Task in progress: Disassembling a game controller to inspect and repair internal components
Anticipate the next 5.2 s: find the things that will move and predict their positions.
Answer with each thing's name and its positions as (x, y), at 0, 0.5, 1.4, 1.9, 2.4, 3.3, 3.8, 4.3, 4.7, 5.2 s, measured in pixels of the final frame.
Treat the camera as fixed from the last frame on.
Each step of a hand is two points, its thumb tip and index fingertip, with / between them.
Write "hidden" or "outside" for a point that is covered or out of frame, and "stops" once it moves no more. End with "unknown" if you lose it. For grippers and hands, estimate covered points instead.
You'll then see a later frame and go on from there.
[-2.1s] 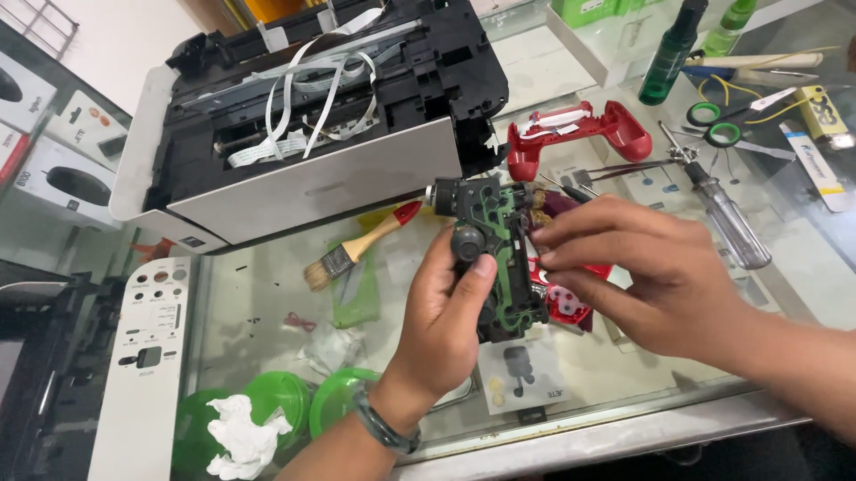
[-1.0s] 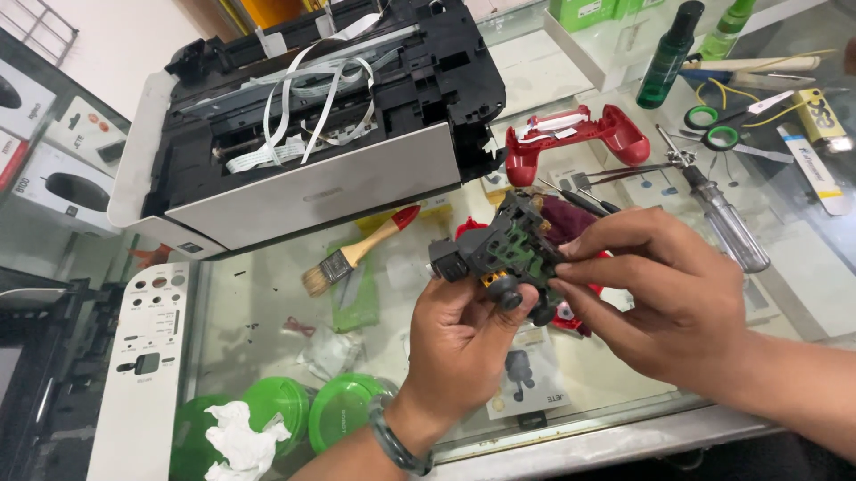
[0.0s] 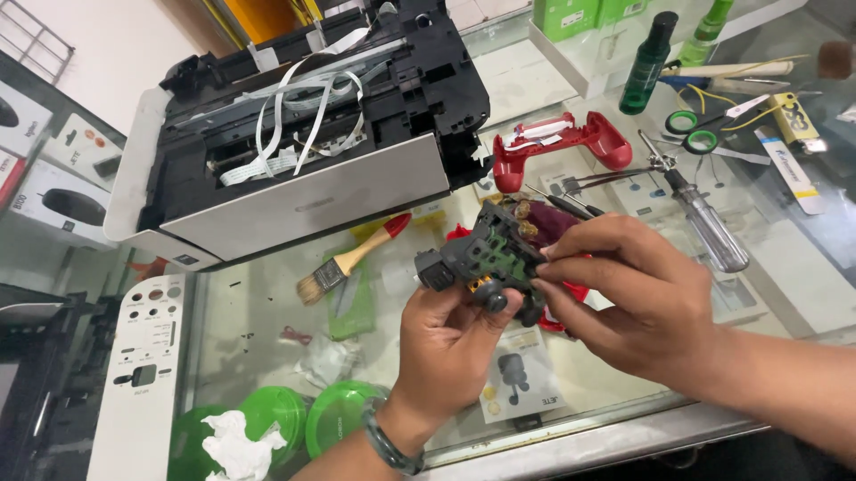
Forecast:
black controller inner frame with green circuit board: (490, 259) (486, 258) (476, 252) (469, 250) (472, 252) (470, 253) (466, 266) (474, 282) (480, 291) (500, 323)
left hand: (515, 298)/(515, 286) (510, 291)/(505, 272) (478, 262)/(476, 256) (460, 252)/(462, 247) (485, 267)/(478, 253) (489, 279)/(476, 253) (500, 301)/(485, 255) (515, 313)/(500, 267) (523, 320)/(502, 281) (523, 335)/(508, 277)
right hand: (540, 278)/(544, 272) (531, 278)/(536, 274) (557, 248)/(558, 228) (547, 250)/(542, 232) (528, 273)/(527, 258) (567, 254)/(550, 253) (574, 266)/(559, 261) (557, 301)/(558, 282) (553, 302)/(562, 285) (548, 299)/(557, 283)

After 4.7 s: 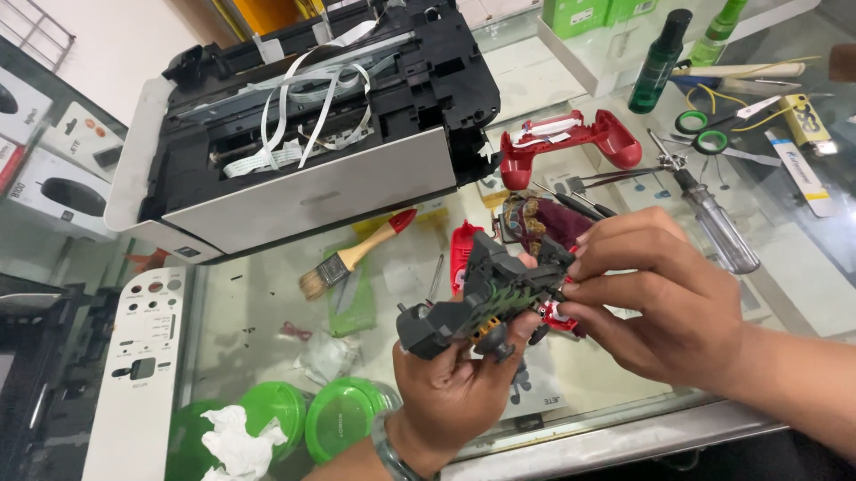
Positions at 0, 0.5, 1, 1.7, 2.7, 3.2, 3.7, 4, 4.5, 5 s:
black controller inner frame with green circuit board: (490, 294) (510, 328) (507, 332) (526, 348) (481, 266) (455, 236) (453, 237) (448, 236) (416, 219) (421, 219)
left hand: (534, 325)/(513, 285) (532, 340)/(519, 281) (508, 341)/(515, 287) (538, 371)/(536, 312) (516, 297)/(508, 273) (483, 256)/(477, 250) (474, 251)/(466, 239) (461, 244)/(454, 237) (425, 226)/(416, 217) (422, 232)/(412, 222)
right hand: (565, 307)/(575, 290) (560, 304)/(569, 288) (576, 313)/(588, 302) (571, 321)/(594, 303) (556, 267)/(557, 268) (521, 283)/(514, 266) (522, 278)/(515, 263) (527, 279)/(517, 271) outside (507, 456)/(532, 408)

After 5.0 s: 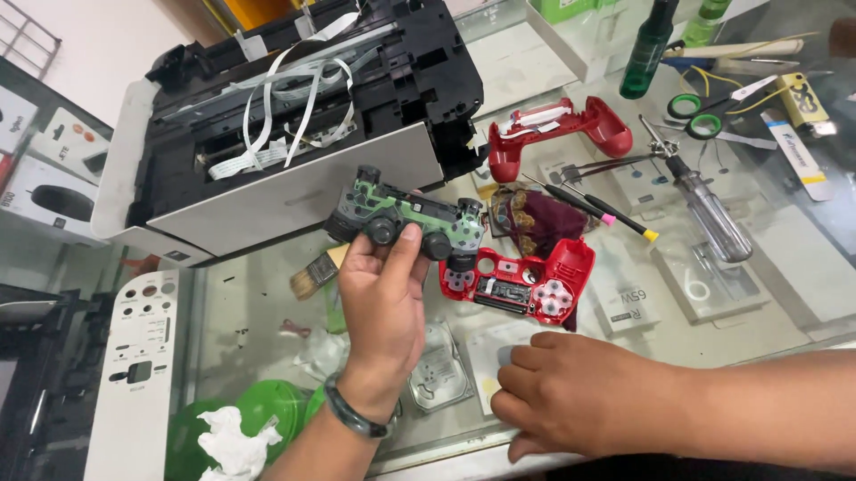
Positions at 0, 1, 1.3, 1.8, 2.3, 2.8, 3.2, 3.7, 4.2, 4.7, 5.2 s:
black controller inner frame with green circuit board: (409, 218) (423, 225) (448, 241) (460, 249) (497, 210) (511, 231) (498, 252) (468, 315) (475, 314) stops
red controller front shell with button pads: (516, 283) (516, 283) (516, 283) (516, 283) (469, 327) (475, 318) (417, 289) (428, 248) (421, 227) (467, 237) (470, 237)
left hand: (410, 231)/(401, 221) (419, 237)/(418, 221) (449, 251)/(449, 234) (461, 262)/(471, 215) (443, 261)/(460, 233) (438, 265)/(435, 243) (367, 219)/(382, 207) (350, 207)/(376, 195) (336, 201)/(370, 175) (373, 224)/(421, 197) (367, 239)/(424, 207)
right hand: (502, 455)/(527, 406) (600, 171)/(609, 170) (586, 163)/(590, 160) (534, 245)/(521, 242) (547, 203)/(539, 221) (549, 216)/(537, 230) (539, 232)/(529, 250) (504, 295)/(493, 291) (538, 221)/(494, 210) (569, 183)/(503, 179) (576, 193)/(514, 184)

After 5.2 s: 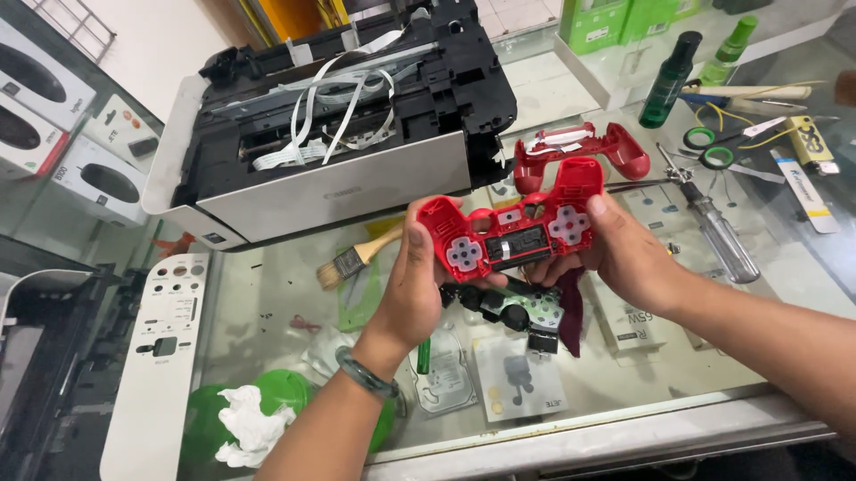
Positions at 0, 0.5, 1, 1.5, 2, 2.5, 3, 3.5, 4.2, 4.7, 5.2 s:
black controller inner frame with green circuit board: (508, 305) (508, 305) (508, 305) (508, 305) (508, 305) (497, 296) (497, 292) (495, 293) (490, 297) (512, 245) (486, 251)
red controller front shell with button pads: (511, 230) (513, 227) (514, 213) (529, 205) (482, 169) (462, 162) (469, 165) (464, 198) (484, 245) (475, 251) (475, 251)
left hand: (408, 229)/(458, 207) (421, 235)/(462, 209) (428, 231)/(425, 187) (485, 254)/(464, 187) (447, 226)/(404, 158) (435, 216)/(387, 156) (440, 218)/(395, 157) (439, 236)/(421, 177) (425, 262)/(415, 234) (538, 310)/(429, 197) (507, 304)/(407, 186)
right hand: (600, 205)/(540, 194) (596, 204)/(552, 198) (592, 195)/(557, 205) (612, 175)/(566, 163) (601, 203)/(605, 122) (536, 356)/(555, 289) (542, 345)/(544, 282) (546, 322)/(530, 253) (536, 324)/(532, 296) (534, 298)/(555, 274) (548, 327)/(533, 276)

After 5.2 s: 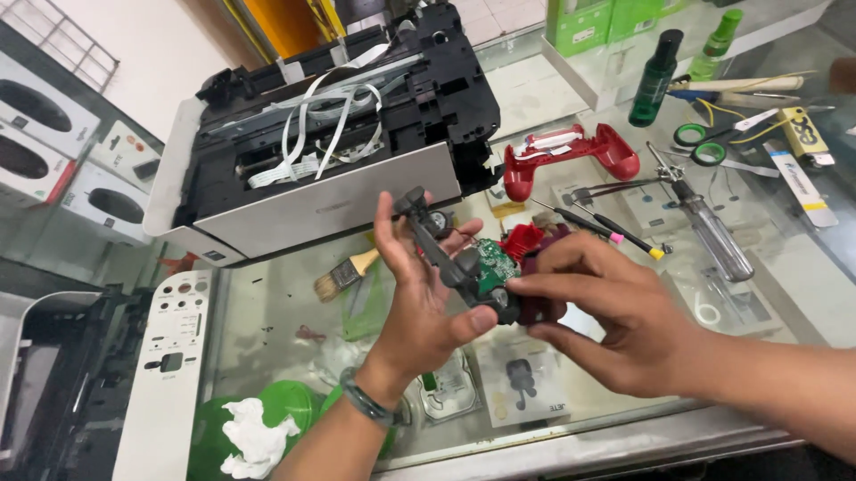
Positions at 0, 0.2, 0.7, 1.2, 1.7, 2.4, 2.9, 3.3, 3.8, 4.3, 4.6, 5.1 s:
black controller inner frame with green circuit board: (457, 261) (418, 278) (392, 288) (384, 299) (420, 296) (458, 314) (500, 359) (502, 359) (526, 345) (534, 346) (519, 340) (524, 340)
maroon patterned cloth: (546, 267) (535, 304) (552, 250) stops
left hand: (487, 310)/(391, 197) (400, 319)/(396, 192) (303, 286)/(436, 195) (291, 285)/(454, 208) (326, 274)/(494, 219) (360, 302)/(545, 249) (459, 447)/(516, 246) (461, 444)/(529, 259) (498, 405)/(524, 250) (509, 388)/(534, 253) (486, 370)/(523, 247) (479, 357)/(537, 257)
right hand: (531, 332)/(513, 281) (557, 297)/(539, 287) (665, 250)/(656, 224) (682, 239)/(661, 249) (623, 212)/(621, 208) (622, 275)/(602, 266) (582, 285)/(556, 245) (562, 312)/(544, 254) (590, 394)/(535, 339) (587, 391)/(544, 338) (585, 374)/(552, 333) (570, 351)/(538, 305)

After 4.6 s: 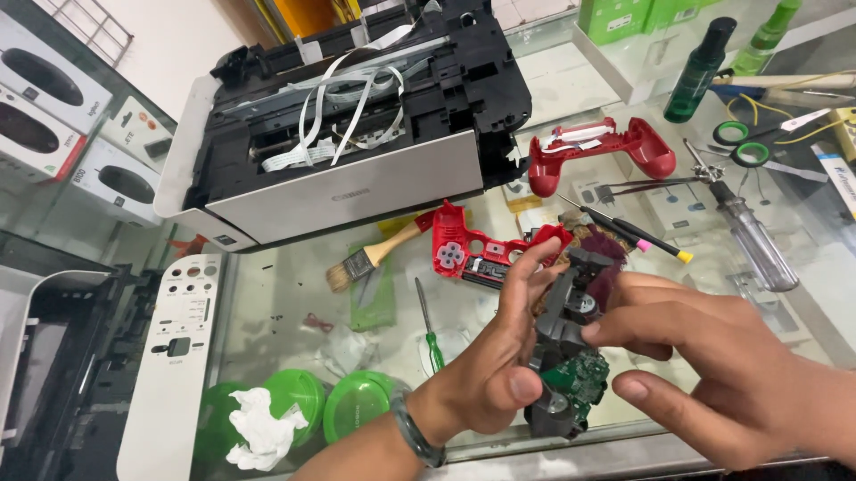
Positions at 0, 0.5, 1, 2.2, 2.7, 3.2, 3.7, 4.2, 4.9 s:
black controller inner frame with green circuit board: (567, 345) (568, 346) (554, 320) (524, 298) (522, 302) (513, 302) (506, 293) (507, 287) (512, 288)
left hand: (528, 376)/(559, 242) (517, 359)/(570, 253) (466, 288)/(602, 261) (431, 283)/(576, 242) (431, 286)/(578, 245) (406, 291)/(554, 233) (399, 275)/(545, 231) (402, 278)/(551, 224) (411, 280)/(555, 226)
right hand: (626, 382)/(591, 336) (609, 356)/(578, 306) (670, 263)/(621, 237) (638, 272)/(618, 253) (647, 262)/(618, 243) (706, 247)/(644, 223) (657, 232)/(626, 202) (615, 255)/(627, 241) (631, 314)/(630, 285)

